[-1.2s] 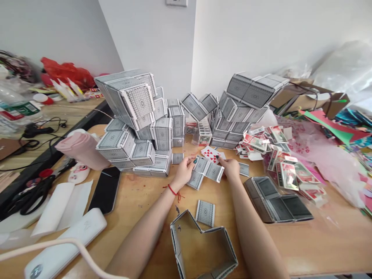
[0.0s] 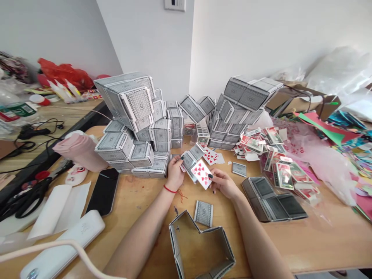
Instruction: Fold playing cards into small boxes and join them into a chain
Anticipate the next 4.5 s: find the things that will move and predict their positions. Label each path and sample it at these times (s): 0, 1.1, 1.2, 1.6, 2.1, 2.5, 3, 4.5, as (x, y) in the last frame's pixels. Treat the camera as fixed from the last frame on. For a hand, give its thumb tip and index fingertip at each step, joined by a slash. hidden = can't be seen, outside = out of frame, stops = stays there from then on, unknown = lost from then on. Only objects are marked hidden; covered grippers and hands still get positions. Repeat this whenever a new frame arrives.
chain of folded grey-backed cards: (192, 159) (190, 157) (190, 156) (190, 156) (189, 159) (192, 163) (195, 166) (197, 167)
red hearts playing card: (202, 174) (211, 167) (211, 167) (208, 167) (206, 171) (208, 174) (210, 176) (210, 178)
left hand: (184, 161)/(181, 159) (188, 159)/(187, 155) (188, 159)/(188, 155) (189, 160)/(189, 154) (189, 162)/(191, 157) (192, 165)/(194, 158) (196, 170)/(198, 162) (199, 171)/(201, 162)
right hand: (211, 177)/(211, 178) (219, 170)/(217, 169) (218, 170)/(216, 168) (214, 173)/(209, 171) (211, 172)/(209, 174) stops

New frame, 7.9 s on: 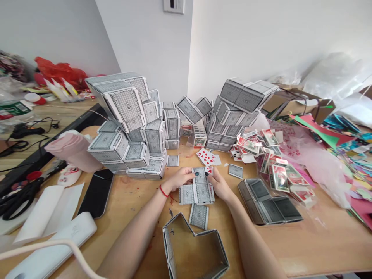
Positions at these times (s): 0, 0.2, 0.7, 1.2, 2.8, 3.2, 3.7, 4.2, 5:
left hand: (200, 175)/(200, 176) (200, 175)/(201, 174) (199, 177)/(200, 176) (198, 177)/(200, 177) (199, 173)/(196, 174) (199, 173)/(196, 175) (195, 168)/(196, 174) (199, 170)/(199, 171) (202, 175)/(202, 175)
right hand: (207, 175)/(207, 173) (206, 174)/(205, 171) (206, 174)/(206, 178) (208, 175)/(209, 178) (208, 171)/(212, 176) (207, 171)/(209, 175) (206, 177)/(200, 168) (208, 172)/(204, 173) (206, 172)/(207, 177)

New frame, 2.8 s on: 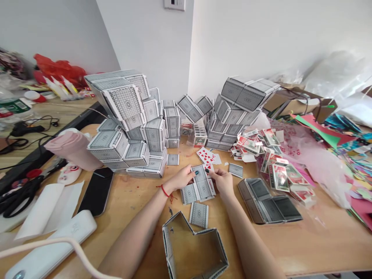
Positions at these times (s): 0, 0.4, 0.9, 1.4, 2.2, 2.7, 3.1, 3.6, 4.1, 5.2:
chain of folded grey-backed cards: (198, 186) (198, 186) (195, 186) (199, 186) (198, 190) (198, 188) (197, 187) (195, 182) (195, 182) (198, 170)
left hand: (199, 172)/(196, 173) (199, 172)/(196, 174) (195, 167)/(196, 173) (199, 169)/(200, 170) (202, 174)/(202, 174) (200, 172)/(200, 172) (198, 170)/(198, 171) (196, 167)/(197, 167) (195, 168)/(196, 166) (189, 165)/(185, 157)
right hand: (208, 170)/(212, 175) (207, 170)/(209, 174) (206, 177)/(200, 167) (208, 171)/(204, 172) (206, 171)/(207, 176) (204, 170)/(206, 175) (203, 170)/(206, 175) (207, 169)/(204, 173) (204, 168)/(205, 175) (214, 167)/(219, 158)

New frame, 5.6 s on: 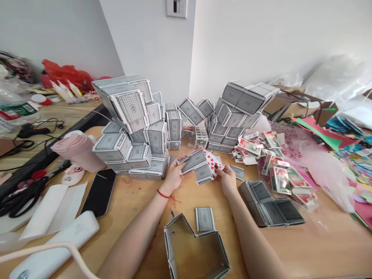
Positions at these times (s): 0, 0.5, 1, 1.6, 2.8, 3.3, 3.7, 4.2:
chain of folded grey-backed cards: (198, 165) (189, 154) (186, 155) (190, 155) (190, 155) (190, 155) (194, 156) (190, 154)
red hearts playing card: (214, 164) (198, 175) (201, 172) (201, 173) (197, 175) stops
right hand: (216, 168)/(219, 169) (205, 174)/(204, 178) (203, 176)/(203, 176) (201, 178)/(201, 176) (199, 179)/(199, 179) stops

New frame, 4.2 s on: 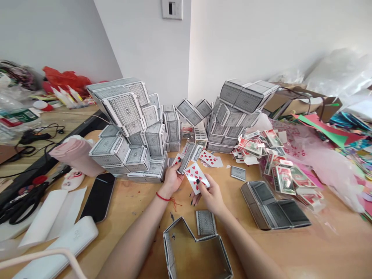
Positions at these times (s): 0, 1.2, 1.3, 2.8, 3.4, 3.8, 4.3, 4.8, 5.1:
chain of folded grey-backed cards: (189, 156) (191, 156) (194, 157) (203, 163) (202, 163) (203, 164) (202, 164) (203, 164) (205, 165)
left hand: (182, 162)/(183, 160) (183, 163)/(184, 160) (184, 163)/(185, 160) (191, 169)/(191, 159) (187, 165)/(189, 159) (188, 166)/(190, 159) (188, 166)/(189, 160) (190, 168)/(190, 160) (193, 169)/(194, 162)
right hand: (198, 181)/(197, 180) (197, 181)/(196, 181) (198, 180)/(196, 180) (204, 176)/(207, 187) (199, 180)/(197, 186) (199, 180)/(199, 183) (200, 179)/(199, 188) stops

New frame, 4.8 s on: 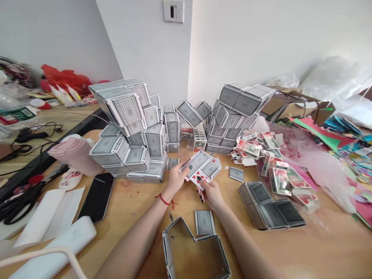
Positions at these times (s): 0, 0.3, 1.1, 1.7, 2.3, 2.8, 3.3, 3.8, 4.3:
left hand: (189, 168)/(190, 161) (192, 170)/(193, 162) (188, 168)/(188, 163) (190, 170)/(189, 166) (191, 171)/(191, 167) (192, 172)/(191, 169) (194, 174)/(191, 165) (192, 169)/(192, 168) (197, 171)/(191, 167)
right hand: (199, 179)/(199, 188) (199, 179)/(198, 187) (198, 178)/(195, 185) (198, 179)/(194, 184) (197, 178)/(194, 184) (197, 179)/(194, 185) (197, 177)/(195, 189) (199, 176)/(194, 181) (202, 172)/(197, 183)

